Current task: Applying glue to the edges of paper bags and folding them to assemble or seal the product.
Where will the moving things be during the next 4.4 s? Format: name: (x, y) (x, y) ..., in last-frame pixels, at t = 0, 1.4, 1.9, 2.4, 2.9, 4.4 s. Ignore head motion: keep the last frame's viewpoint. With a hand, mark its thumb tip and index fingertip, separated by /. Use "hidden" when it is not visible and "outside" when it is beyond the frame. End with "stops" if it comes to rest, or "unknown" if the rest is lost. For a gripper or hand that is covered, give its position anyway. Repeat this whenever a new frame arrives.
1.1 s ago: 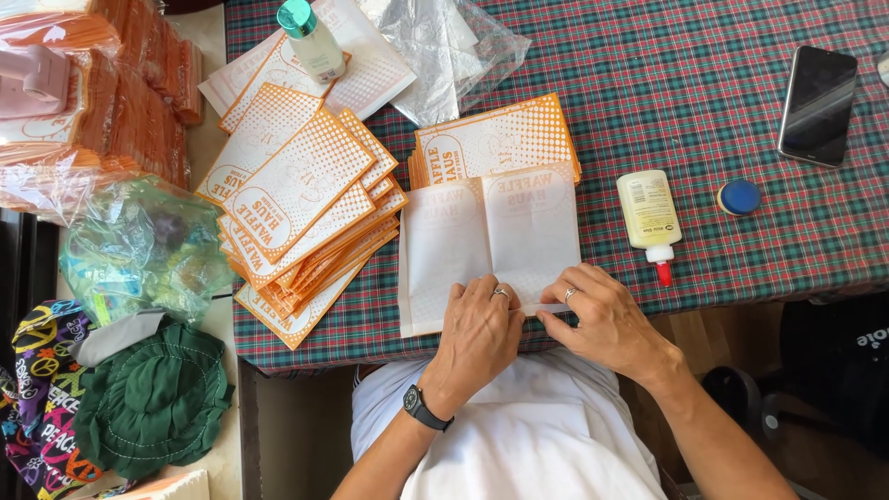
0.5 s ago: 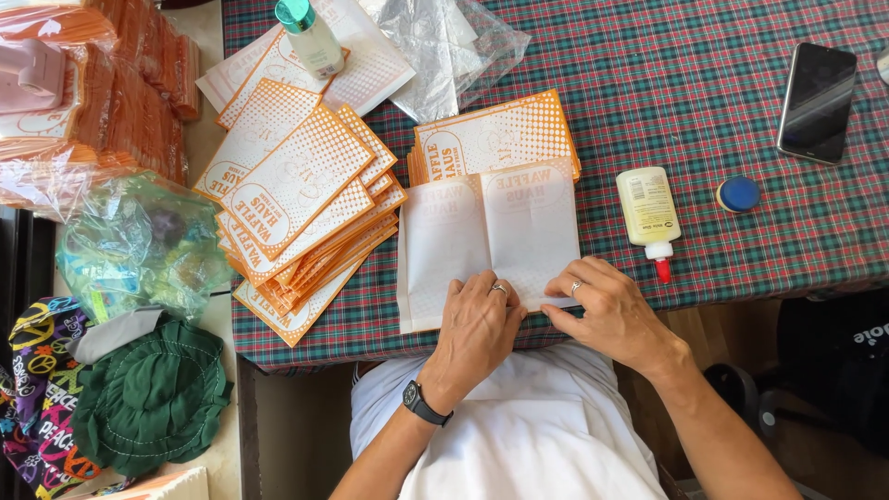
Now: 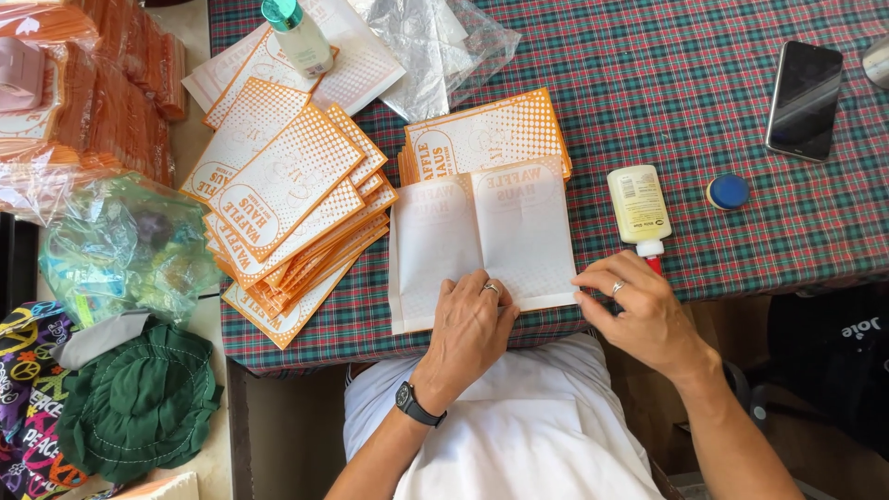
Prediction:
left hand: (513, 310)/(504, 312) (512, 311)/(503, 315) (510, 311)/(502, 315) (517, 328)/(511, 316) (536, 321)/(526, 323) (535, 314)/(525, 318)
right hand: (575, 293)/(572, 284) (562, 300)/(559, 295) (579, 295)/(566, 283) (562, 314)/(566, 320) (564, 317)/(572, 323) (585, 309)/(575, 298)

